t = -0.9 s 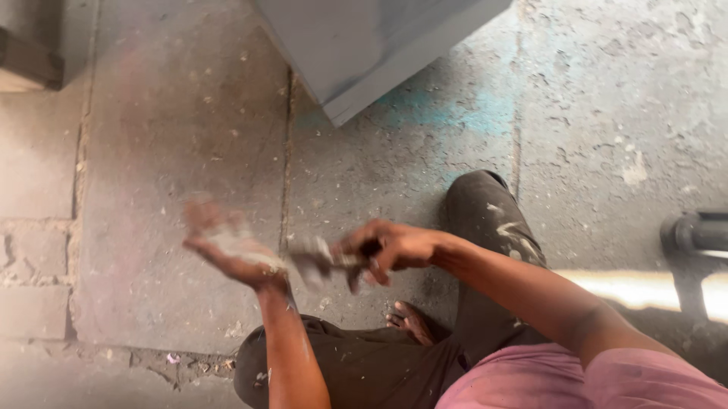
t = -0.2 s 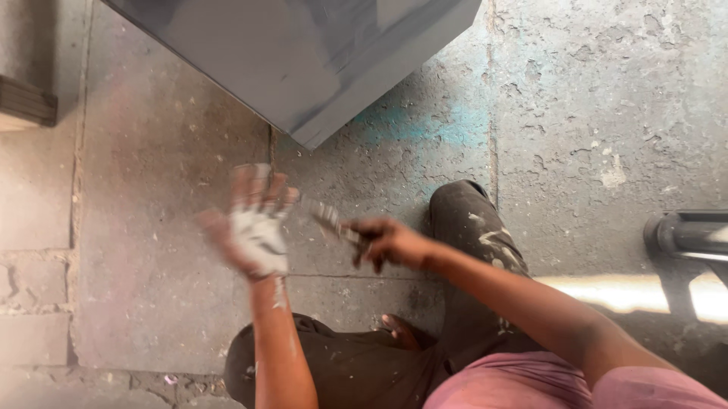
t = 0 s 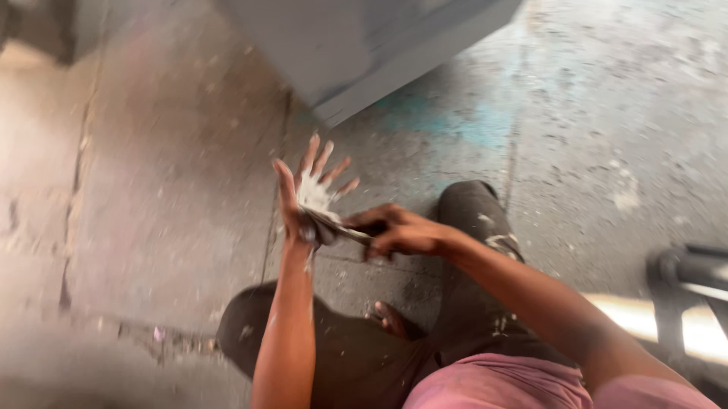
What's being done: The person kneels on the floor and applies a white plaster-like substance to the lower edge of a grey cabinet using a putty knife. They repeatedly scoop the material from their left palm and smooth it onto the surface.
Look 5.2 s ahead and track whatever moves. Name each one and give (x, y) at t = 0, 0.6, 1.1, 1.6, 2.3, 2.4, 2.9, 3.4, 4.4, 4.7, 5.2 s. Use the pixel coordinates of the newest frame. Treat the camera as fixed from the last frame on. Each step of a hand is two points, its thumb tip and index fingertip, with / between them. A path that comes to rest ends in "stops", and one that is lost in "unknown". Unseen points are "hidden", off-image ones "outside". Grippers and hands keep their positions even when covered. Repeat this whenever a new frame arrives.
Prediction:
putty knife: (338, 229) (360, 87) (387, 57) (512, 14) (473, 173) (451, 195) (388, 166) (373, 97) hidden hidden (503, 107)
left hand: (270, 168)/(313, 138) (192, 168)/(234, 128) (177, 174)/(217, 134) (166, 220)/(216, 187) (443, 142)/(426, 141) (420, 128)/(424, 140) (333, 166)/(289, 105) (111, 242)/(142, 161) (113, 232)/(135, 170) (132, 246)/(165, 191) (348, 169)/(324, 152)
right hand: (378, 252)/(342, 226) (386, 105)/(361, 95) (403, 66)/(384, 57) (543, 14)/(516, 12) (507, 196)/(467, 176) (500, 215)/(456, 200) (422, 223)/(375, 176) (403, 130)/(369, 112) (427, 47)/(428, 46) (530, 15)/(521, 17) (529, 136)/(514, 106)

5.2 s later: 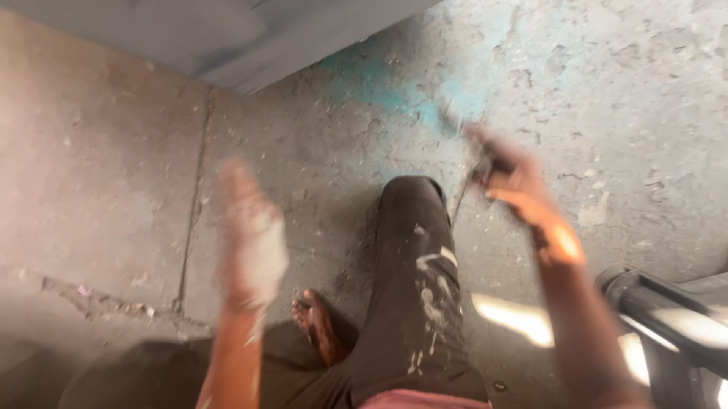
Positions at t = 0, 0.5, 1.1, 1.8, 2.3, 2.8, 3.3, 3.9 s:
putty knife: (464, 131) (320, 298) (253, 238) (403, 121) (499, 46) (240, 194) (317, 156) (283, 154)
left hand: (236, 215)/(235, 169) (187, 207)/(209, 139) (43, 248)/(103, 158) (56, 232)/(121, 163) (72, 228)/(125, 160) (51, 267)/(70, 203) (23, 244)/(13, 176) (23, 281)/(7, 225)
right hand: (484, 174)/(478, 130) (372, 327)/(320, 290) (289, 280)/(256, 230) unknown

